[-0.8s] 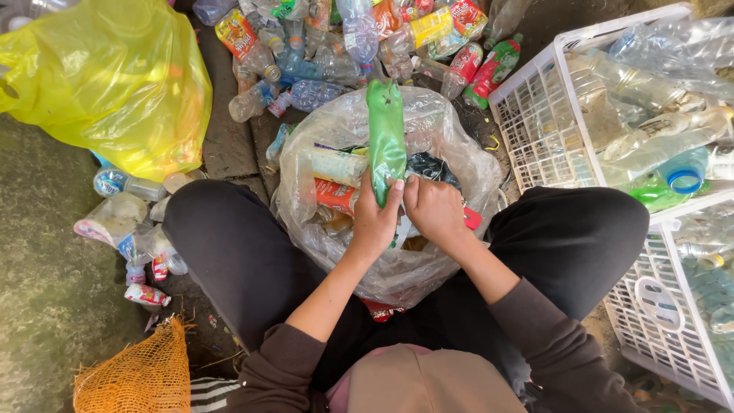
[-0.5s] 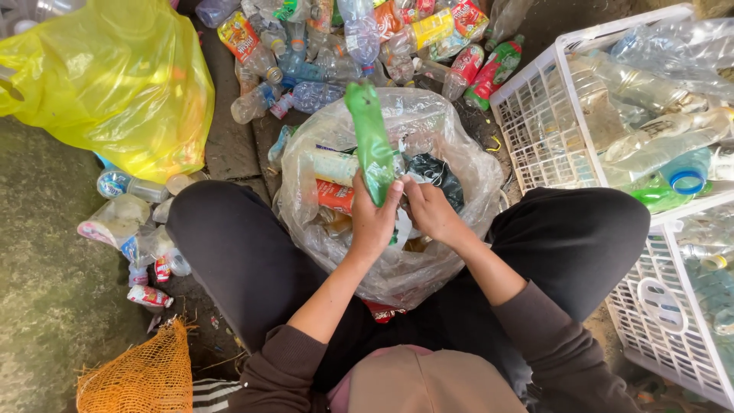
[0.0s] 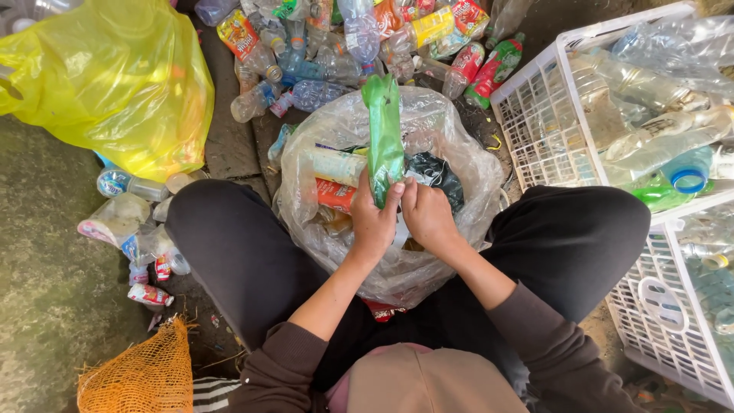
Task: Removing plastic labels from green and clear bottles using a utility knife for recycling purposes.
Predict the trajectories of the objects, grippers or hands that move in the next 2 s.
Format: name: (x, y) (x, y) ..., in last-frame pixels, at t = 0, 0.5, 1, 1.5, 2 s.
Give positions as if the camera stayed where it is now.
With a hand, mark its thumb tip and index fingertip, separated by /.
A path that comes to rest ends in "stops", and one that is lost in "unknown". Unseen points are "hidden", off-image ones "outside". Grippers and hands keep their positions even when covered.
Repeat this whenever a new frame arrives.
green plastic bottle: (385, 140) (381, 139) (380, 154) stops
red utility knife: (460, 215) (458, 216) (443, 198) (440, 196) hidden
white plastic bottle label: (400, 227) (404, 221) (406, 214) stops
left hand: (401, 180)/(379, 155) (400, 178)/(381, 160) (381, 172)/(376, 166) (390, 180)/(372, 166) (389, 181)/(374, 166)
right hand: (407, 179)/(407, 207) (408, 166)/(409, 193) (429, 175)/(423, 169) (426, 187)/(421, 175) (424, 166)/(418, 189)

